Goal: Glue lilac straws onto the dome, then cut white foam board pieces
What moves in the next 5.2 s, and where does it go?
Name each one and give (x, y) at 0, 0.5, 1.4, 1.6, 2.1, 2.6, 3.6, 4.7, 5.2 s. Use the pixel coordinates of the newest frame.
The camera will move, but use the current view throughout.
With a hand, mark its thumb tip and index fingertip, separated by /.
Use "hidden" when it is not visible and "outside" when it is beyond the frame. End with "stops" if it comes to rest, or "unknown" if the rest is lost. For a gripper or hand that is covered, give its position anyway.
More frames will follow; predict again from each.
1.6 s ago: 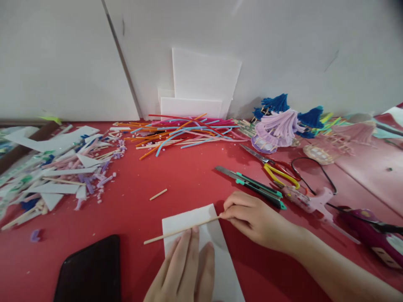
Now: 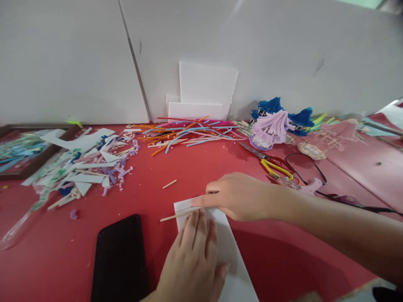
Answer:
long wooden stick: (186, 214) (185, 214) (186, 214) (190, 213) (195, 211) (198, 209) (199, 205) (192, 219) (192, 217)
green and black utility knife: (190, 209) (188, 210) (194, 208) (202, 206) (214, 202) (227, 199) (243, 211) (242, 226) (243, 225)
white foam board sheet: (221, 250) (221, 249) (220, 248) (220, 246) (219, 245) (219, 245) (217, 236) (209, 223) (210, 224)
left hand: (227, 262)/(215, 221) (229, 265)/(216, 222) (229, 264)/(214, 220) (229, 264)/(213, 220) (228, 261)/(214, 219) (222, 261)/(213, 220) (220, 246)/(213, 214) (209, 255)/(216, 235) (225, 273)/(219, 229)
right hand: (219, 202)/(193, 206) (220, 203)/(194, 208) (228, 200)/(198, 207) (235, 197)/(206, 203) (249, 193)/(217, 200) (258, 188)/(232, 197) (235, 198)/(231, 201) (236, 208)/(228, 208) (238, 207)/(227, 207)

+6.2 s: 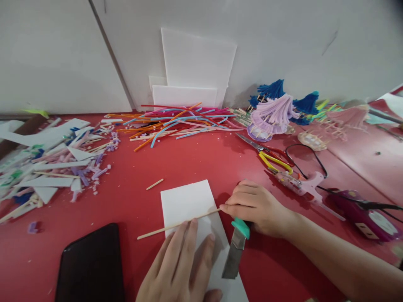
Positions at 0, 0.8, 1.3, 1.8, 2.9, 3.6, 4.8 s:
green and black utility knife: (240, 232) (241, 231) (240, 231) (240, 230) (196, 199) (186, 207) (230, 201)
white foam board sheet: (201, 232) (202, 235) (202, 234) (202, 233) (203, 243) (204, 239) (202, 244)
left hand: (211, 282)/(211, 239) (214, 285)/(213, 239) (211, 282)/(211, 239) (214, 283)/(212, 240) (219, 287)/(211, 240) (216, 284)/(211, 240) (219, 286)/(211, 241)
right hand: (232, 211)/(221, 211) (232, 210)/(221, 211) (233, 212)/(221, 211) (232, 210)/(220, 209) (213, 200)/(192, 195) (216, 207)/(190, 206) (241, 205)/(210, 211)

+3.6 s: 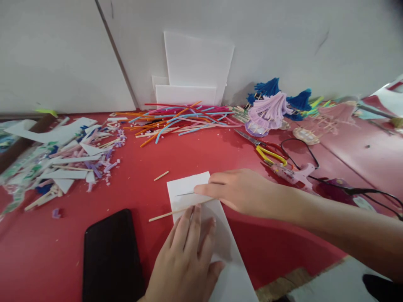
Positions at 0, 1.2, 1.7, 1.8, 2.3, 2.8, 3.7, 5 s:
long wooden stick: (187, 209) (189, 207) (189, 207) (189, 208) (190, 207) (194, 200) (207, 192) (207, 215)
green and black utility knife: (191, 193) (229, 188) (241, 189) (244, 189) (255, 189) (241, 204) (255, 203) (227, 171)
white foam board sheet: (207, 221) (205, 225) (205, 225) (205, 226) (217, 235) (213, 235) (215, 228) (224, 222)
left hand: (218, 257)/(213, 221) (220, 257)/(213, 221) (220, 257)/(214, 221) (219, 257)/(214, 221) (219, 257)/(214, 223) (199, 300)/(213, 243) (188, 243)/(177, 204) (192, 234)/(191, 199)
right hand: (217, 193)/(194, 192) (239, 191)/(212, 197) unknown

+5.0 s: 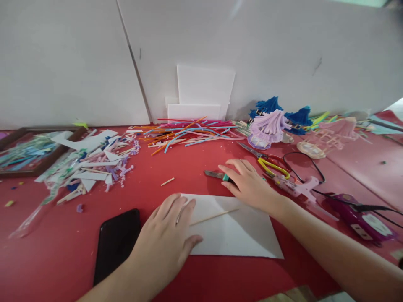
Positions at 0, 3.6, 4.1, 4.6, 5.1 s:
right hand: (224, 183)/(218, 171) (228, 213)/(223, 215) (234, 182)/(228, 173) (219, 215)/(217, 218) (232, 184)/(230, 168)

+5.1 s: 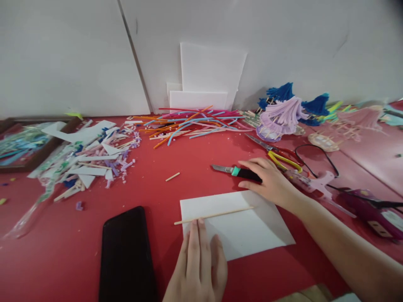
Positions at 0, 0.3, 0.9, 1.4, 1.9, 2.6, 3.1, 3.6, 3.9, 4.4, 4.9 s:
long wooden stick: (214, 216) (215, 215) (198, 217) (191, 219) (196, 219) (215, 214) (215, 214) (236, 236) (226, 219) (247, 172) (247, 172)
green and black utility knife: (244, 174) (236, 171) (228, 204) (223, 204) (229, 202) (265, 195) (248, 172) (240, 166) (258, 171) (254, 166) (247, 186)
white foam board sheet: (233, 226) (234, 227) (234, 232) (234, 235) (233, 231) (235, 226) (234, 225) (242, 240) (240, 242) (206, 212) (217, 219)
left hand: (212, 261)/(219, 239) (234, 300)/(219, 240) outside/(218, 239) outside/(217, 241) (244, 300)/(217, 240) outside/(219, 241) outside/(218, 236) (228, 278)/(221, 231) (207, 274)/(213, 210) (175, 244)/(181, 194) (208, 254)/(197, 210)
right hand: (240, 178)/(239, 162) (234, 175)/(227, 167) (234, 208)/(202, 213) (227, 214)/(199, 215) (236, 211)/(204, 215) (269, 200)/(239, 203) (265, 182)/(243, 172) (243, 174)/(235, 170) (236, 219)/(238, 223) (253, 169)/(247, 160) (250, 189)/(237, 164)

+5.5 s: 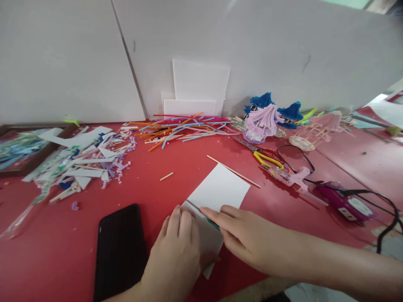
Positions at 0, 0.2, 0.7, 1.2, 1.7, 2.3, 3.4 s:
green and black utility knife: (209, 220) (209, 221) (195, 211) (233, 238) (280, 276) (268, 186) (275, 206)
white foam board sheet: (216, 197) (216, 197) (215, 199) (215, 205) (213, 208) (200, 208) (218, 190)
left hand: (208, 245)/(194, 213) (205, 243)/(194, 212) (202, 240)/(195, 212) (201, 248)/(193, 212) (207, 251)/(191, 212) (188, 217)/(172, 186) (177, 166)/(177, 172)
right hand: (223, 234)/(199, 210) (223, 233)/(199, 209) (226, 253)/(215, 249) (265, 281)/(247, 274) outside/(254, 265) (272, 190)/(266, 181) (230, 162)/(221, 162)

